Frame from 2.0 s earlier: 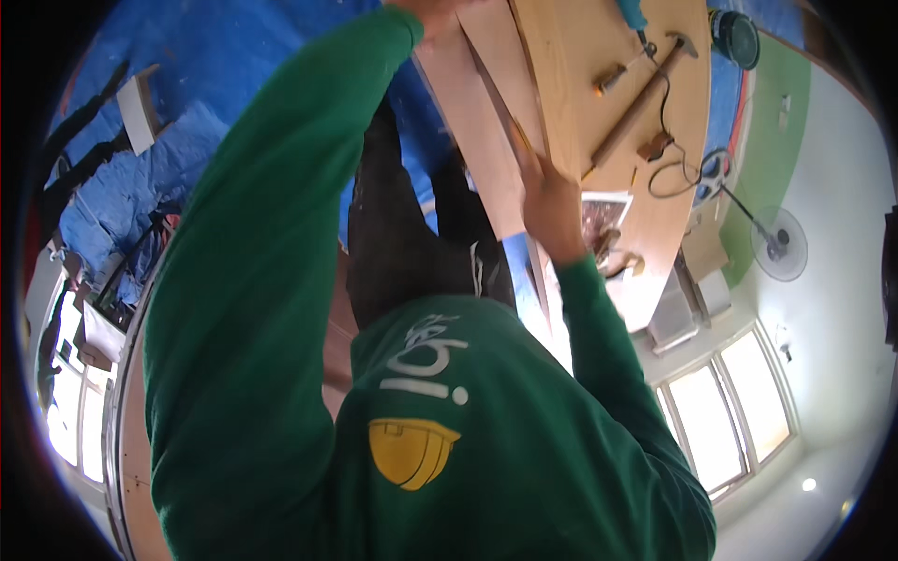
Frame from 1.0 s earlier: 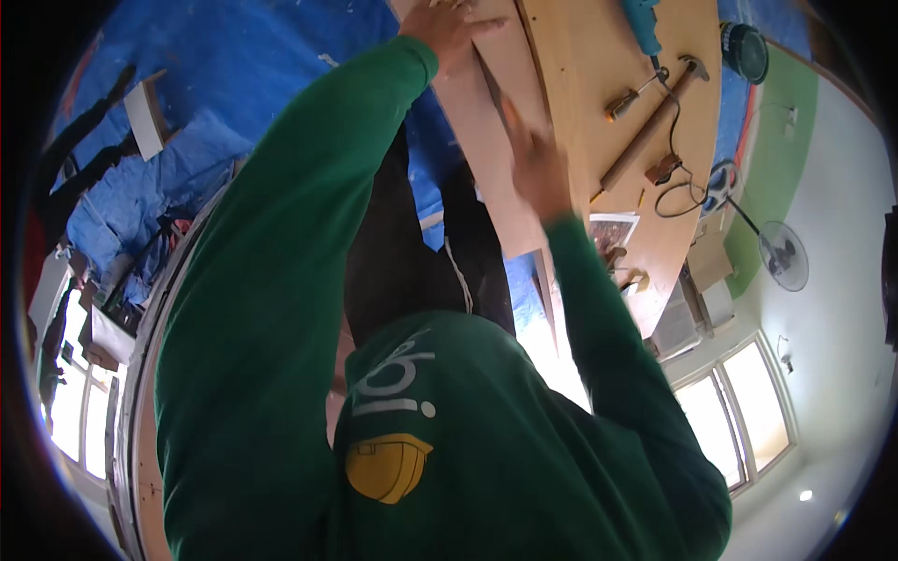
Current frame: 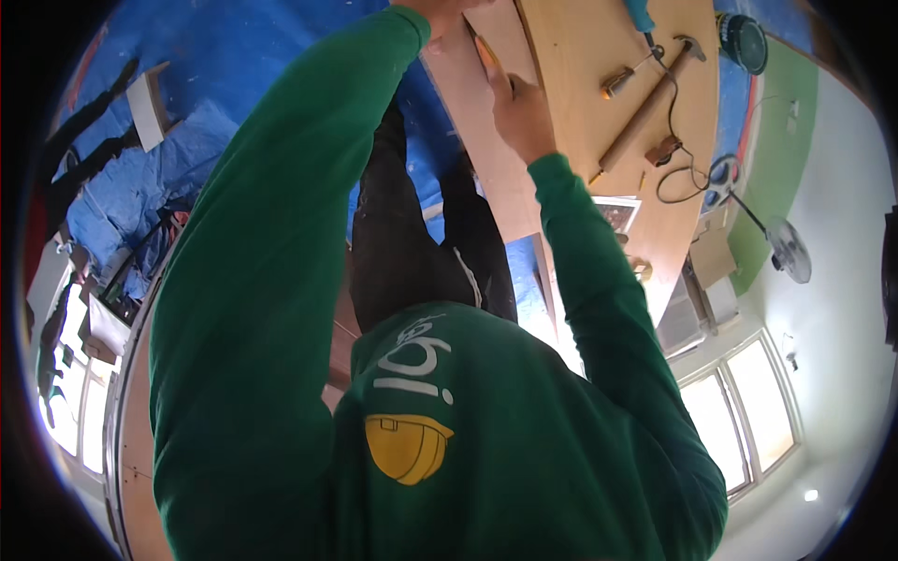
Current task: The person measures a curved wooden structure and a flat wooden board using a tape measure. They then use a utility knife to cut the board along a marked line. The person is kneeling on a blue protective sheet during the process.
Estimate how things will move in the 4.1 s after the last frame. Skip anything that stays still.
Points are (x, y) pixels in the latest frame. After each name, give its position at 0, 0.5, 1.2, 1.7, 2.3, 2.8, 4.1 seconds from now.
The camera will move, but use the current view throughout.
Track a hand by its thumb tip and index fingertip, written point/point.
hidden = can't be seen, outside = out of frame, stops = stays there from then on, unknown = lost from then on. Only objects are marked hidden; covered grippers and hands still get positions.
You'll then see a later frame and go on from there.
hand saw with orange handle: (481, 50) (501, 92) (491, 64) (549, 221) (525, 167) (493, 71) (497, 87)
left hand: (448, 46)/outside (445, 44)/outside (443, 44)/outside (439, 38)/outside (430, 37)/outside (443, 38)/outside (437, 40)/outside
right hand: (500, 79)/(502, 102) (526, 141)/(524, 138) (508, 110)/(509, 111) (560, 248)/(559, 231) (546, 221)/(548, 203) (511, 104)/(511, 106) (512, 122)/(513, 131)

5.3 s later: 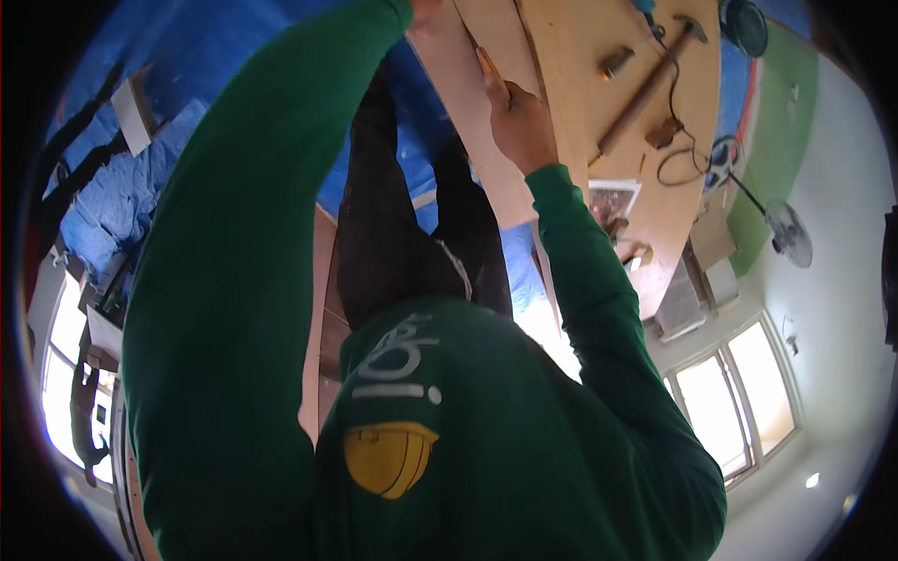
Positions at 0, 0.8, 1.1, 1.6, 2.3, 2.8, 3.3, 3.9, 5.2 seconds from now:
hand saw with orange handle: (483, 60) (531, 169) (503, 100) (556, 228) (532, 168) (558, 235) (503, 95) (512, 123) (512, 123)
right hand: (500, 90)/(502, 107) (549, 201)/(544, 197) (524, 142)/(523, 149) (578, 283)/(568, 270) (545, 208)/(545, 200) (580, 295)/(574, 282) (505, 123)/(512, 121) (528, 217)/(536, 208) (473, 202)/(486, 200)

